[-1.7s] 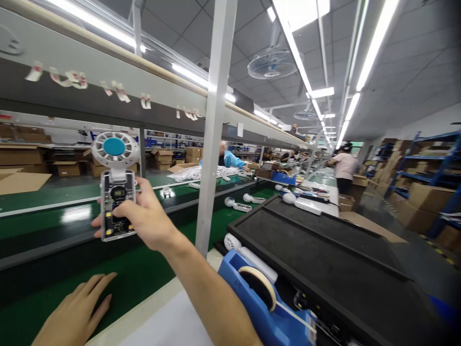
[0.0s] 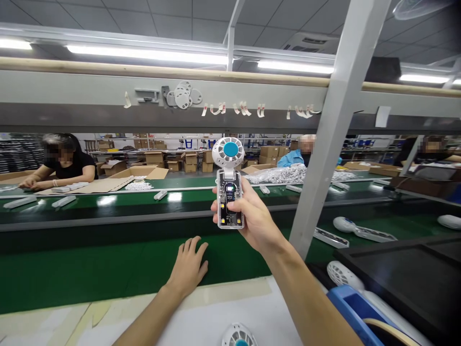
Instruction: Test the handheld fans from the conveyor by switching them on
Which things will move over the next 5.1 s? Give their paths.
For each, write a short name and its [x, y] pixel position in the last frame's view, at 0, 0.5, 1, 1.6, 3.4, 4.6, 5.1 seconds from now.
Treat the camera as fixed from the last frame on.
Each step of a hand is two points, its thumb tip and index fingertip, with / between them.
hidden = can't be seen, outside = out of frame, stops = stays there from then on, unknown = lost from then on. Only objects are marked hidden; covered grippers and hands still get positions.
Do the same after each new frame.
white handheld fan with teal hub: [229, 183] [235, 180] [232, 220] [210, 210] hidden [176, 241] [176, 241]
white handheld fan with teal hub: [328, 237] [328, 237] [328, 237] [328, 237] [328, 237] [215, 242] [180, 246]
left hand: [202, 259]/[207, 246] [205, 263]/[210, 250] [204, 263]/[207, 252] [202, 262]/[205, 254] [197, 253]/[199, 236] [204, 251]/[204, 257] [189, 225]/[190, 228]
right hand: [228, 203]/[226, 175] [230, 197]/[231, 173] [222, 195]/[224, 200] [212, 219]/[203, 202] unknown

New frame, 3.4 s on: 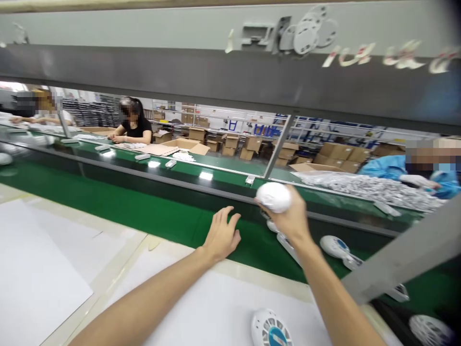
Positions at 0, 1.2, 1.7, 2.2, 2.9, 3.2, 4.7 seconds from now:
white handheld fan with teal hub: [285, 242] [262, 228] [240, 217] [234, 200] [253, 187] [255, 178] [259, 173]
white handheld fan with teal hub: [352, 261] [352, 261] [352, 261] [292, 249] [341, 202] hidden hidden
left hand: [236, 231]/[241, 217] [245, 233]/[242, 238] [238, 203]/[237, 206] [227, 192]/[236, 191] [256, 204]/[246, 175] [258, 203]/[244, 166] [259, 200]/[245, 162]

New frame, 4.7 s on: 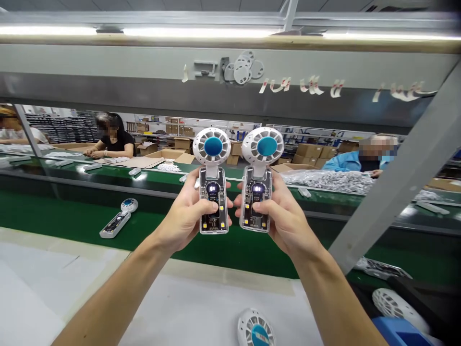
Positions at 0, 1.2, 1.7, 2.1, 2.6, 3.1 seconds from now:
white handheld fan with teal hub: [212, 182] [208, 180] [137, 184] [132, 176] [185, 224] [187, 206]
white handheld fan with teal hub: [259, 180] [255, 185] [339, 220] [248, 230] [228, 232] [219, 230]
white handheld fan with teal hub: [378, 268] [378, 268] [378, 268] [378, 268] [378, 268] [294, 249]
left hand: [223, 204]/[213, 171] [219, 202]/[213, 173] [169, 172]/[158, 177] [147, 165]/[134, 171] [194, 217]/[189, 209] [198, 210]/[195, 204]
right hand: [250, 202]/[256, 165] [252, 203]/[249, 171] [293, 185]/[287, 185] unknown

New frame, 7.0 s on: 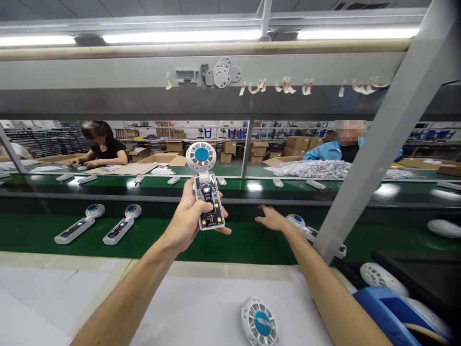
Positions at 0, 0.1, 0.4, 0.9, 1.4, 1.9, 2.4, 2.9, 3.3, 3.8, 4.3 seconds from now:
white handheld fan with teal hub: hidden [203, 189] [196, 193] [190, 201] [186, 206] [215, 201] [199, 225] [183, 227] [166, 225] stops
white handheld fan with teal hub: [311, 233] [311, 233] [311, 233] [293, 224] [282, 232] hidden [298, 164] [299, 165] [303, 163] [284, 167] [253, 171]
left hand: [216, 205]/[208, 181] [215, 204]/[206, 181] [211, 192]/[196, 182] unknown
right hand: [256, 217]/[259, 208] [256, 216]/[258, 207] [265, 211]/[269, 201] [271, 231]/[276, 224] [256, 236]/[257, 228] [257, 193]/[254, 170] [279, 186]/[281, 145] [284, 188]/[287, 141] [285, 191]/[285, 142] [275, 189]/[276, 149] [253, 176]/[255, 147]

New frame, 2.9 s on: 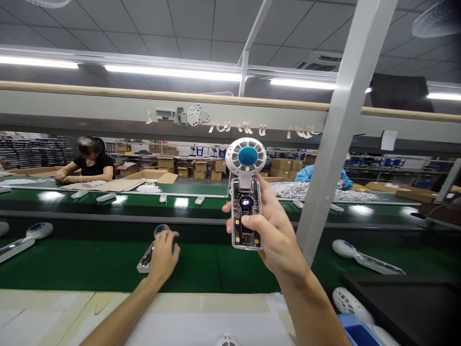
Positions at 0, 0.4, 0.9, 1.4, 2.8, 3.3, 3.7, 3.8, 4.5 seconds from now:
white handheld fan with teal hub: [151, 251] [133, 248] [133, 248] [133, 248] hidden hidden hidden hidden hidden
white handheld fan with teal hub: [246, 194] [246, 194] [235, 196] [199, 201] [180, 275] [186, 276] [190, 277] [192, 277] [185, 334]
left hand: [175, 242]/[178, 236] [178, 250]/[186, 244] [177, 249]/[184, 244] [180, 229]/[186, 228] [188, 237]/[195, 228] unknown
right hand: [241, 212]/[249, 170] [241, 216]/[247, 172] [234, 214]/[240, 176] [212, 202]/[223, 174] outside unknown

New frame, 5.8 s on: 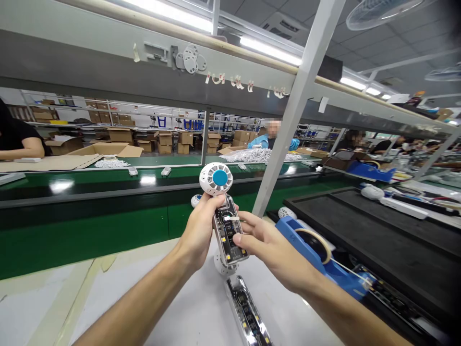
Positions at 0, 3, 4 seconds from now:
white handheld fan with teal hub: [225, 214] [401, 185] hidden
white handheld fan with teal hub: [197, 201] [174, 167] [210, 169]
left hand: [225, 195]/[228, 197] [180, 170]/[178, 159] [217, 181]/[208, 157]
right hand: [231, 232]/[219, 215] [276, 174]/[268, 176] [215, 148]/[216, 129]

